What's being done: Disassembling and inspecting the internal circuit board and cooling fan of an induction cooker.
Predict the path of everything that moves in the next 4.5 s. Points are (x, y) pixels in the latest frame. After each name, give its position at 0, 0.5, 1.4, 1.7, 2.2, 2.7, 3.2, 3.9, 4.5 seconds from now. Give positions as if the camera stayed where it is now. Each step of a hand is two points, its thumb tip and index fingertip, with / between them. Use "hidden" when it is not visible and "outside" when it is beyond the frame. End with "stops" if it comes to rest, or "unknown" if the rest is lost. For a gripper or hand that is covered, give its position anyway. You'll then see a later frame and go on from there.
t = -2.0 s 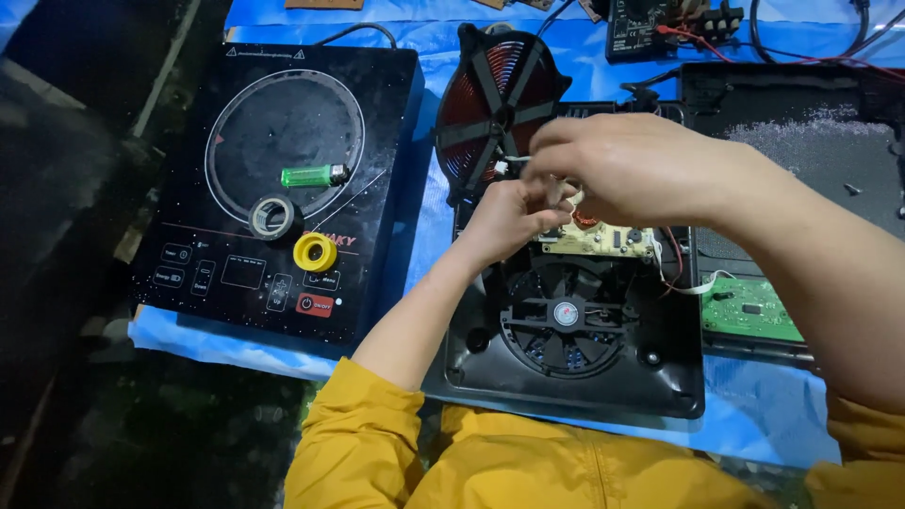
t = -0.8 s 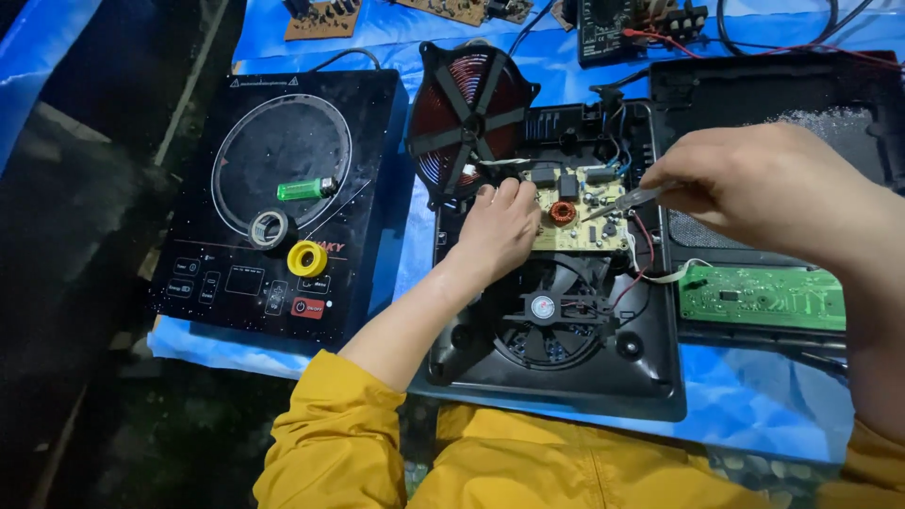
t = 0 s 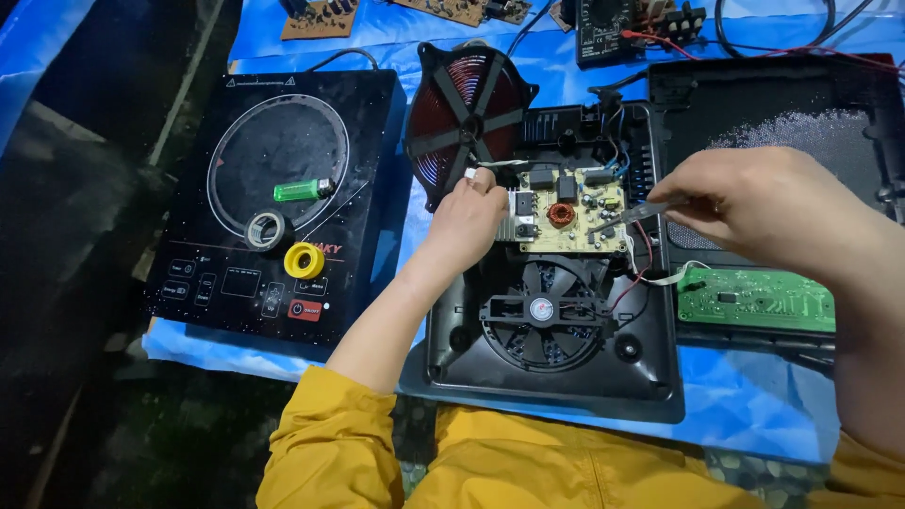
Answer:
clear tester screwdriver with yellow cap: (645, 212) (646, 222) (610, 158) (595, 172) (579, 150) (579, 153) (566, 154) (571, 163) (566, 168)
left hand: (502, 210)/(496, 204) (499, 216)/(499, 214) (529, 211)/(520, 210) (560, 226)/(559, 193) (571, 235)/(566, 208) (575, 233)/(568, 213) (578, 240)/(579, 214) (591, 257)/(577, 226) (597, 262)/(577, 225)
right hand: (679, 216)/(664, 197) (682, 227)/(667, 207) (610, 165)/(598, 142) (578, 191)/(577, 185) (559, 169)/(552, 156) (566, 170)/(556, 155) (557, 171)/(549, 159) (557, 177)/(548, 166) (557, 185)/(553, 174)

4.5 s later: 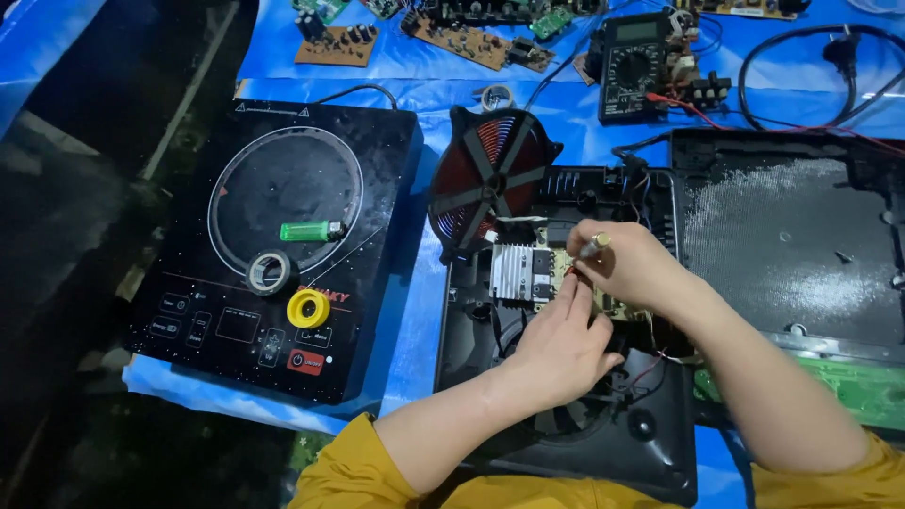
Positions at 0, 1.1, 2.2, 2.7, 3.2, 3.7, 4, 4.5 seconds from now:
clear tester screwdriver with yellow cap: (590, 249) (584, 242) (585, 236) (577, 236) (620, 227) (614, 233) (614, 212) (616, 209)
right hand: (579, 264)/(576, 253) (576, 252)/(573, 247) (574, 258)/(578, 249) (580, 249)/(575, 245) (608, 245)/(601, 233) (604, 254)/(598, 243) (603, 232)/(595, 219) (612, 227)/(602, 219)

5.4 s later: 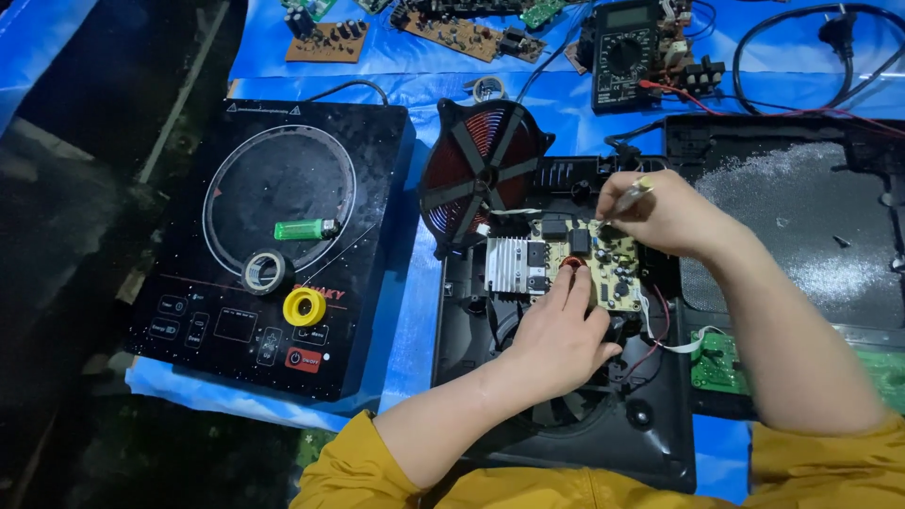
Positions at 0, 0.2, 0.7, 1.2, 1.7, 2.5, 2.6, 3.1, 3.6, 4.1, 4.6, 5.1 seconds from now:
clear tester screwdriver with yellow cap: (626, 198) (636, 187) (651, 173) (659, 175) (634, 178) (658, 179) (666, 188) (639, 214) stops
right hand: (617, 224)/(604, 214) (631, 214)/(609, 205) (625, 210)/(622, 197) (632, 202)/(636, 193) (611, 201)/(617, 199) (635, 197)/(635, 196) (634, 205)/(634, 202) (619, 225)/(623, 218) (619, 223)/(626, 220) (612, 222)/(617, 218) (621, 217)/(624, 217) (615, 222)/(617, 217)

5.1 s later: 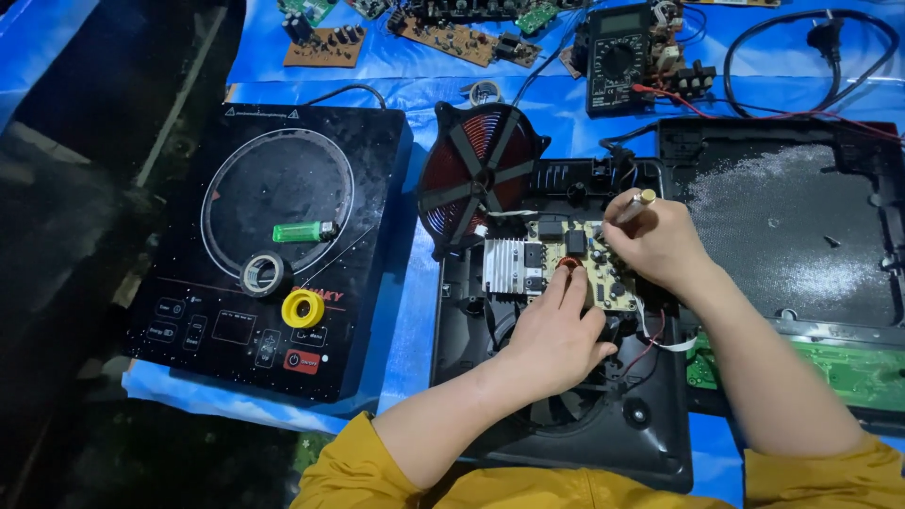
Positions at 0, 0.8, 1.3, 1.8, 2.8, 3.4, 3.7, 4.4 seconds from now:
clear tester screwdriver with yellow cap: (631, 211) (630, 213) (633, 209) (622, 204) (649, 211) stops
right hand: (609, 222)/(611, 218) (608, 222)/(611, 219) (611, 221)/(614, 219) (607, 220)/(612, 219) (622, 219)/(632, 218) stops

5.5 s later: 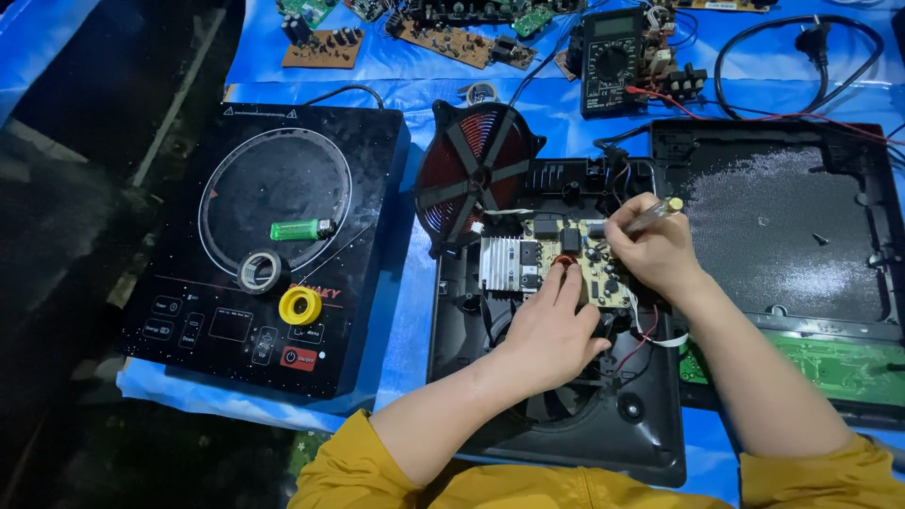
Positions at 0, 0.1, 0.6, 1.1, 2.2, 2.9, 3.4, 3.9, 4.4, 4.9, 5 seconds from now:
clear tester screwdriver with yellow cap: (648, 218) (645, 220) (638, 225) (630, 232) (641, 241) (637, 249) (616, 234) (631, 241) stops
right hand: (611, 223)/(619, 224) (611, 227)/(619, 225) (605, 229)/(613, 229) (598, 235)/(607, 236) (605, 251)/(609, 240) (610, 249)/(608, 245) (606, 254)/(605, 245) (608, 259)/(606, 244) stops

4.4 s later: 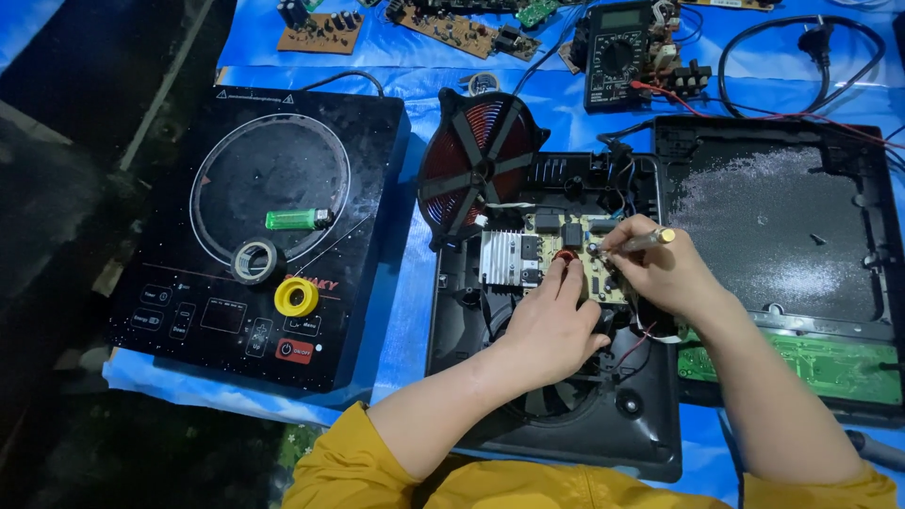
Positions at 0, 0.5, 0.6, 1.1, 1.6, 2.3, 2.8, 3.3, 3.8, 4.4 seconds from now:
clear tester screwdriver with yellow cap: (641, 242) (635, 245) (636, 244) (634, 243) (630, 242) (624, 241) (633, 246) (639, 240) (621, 240) (635, 237)

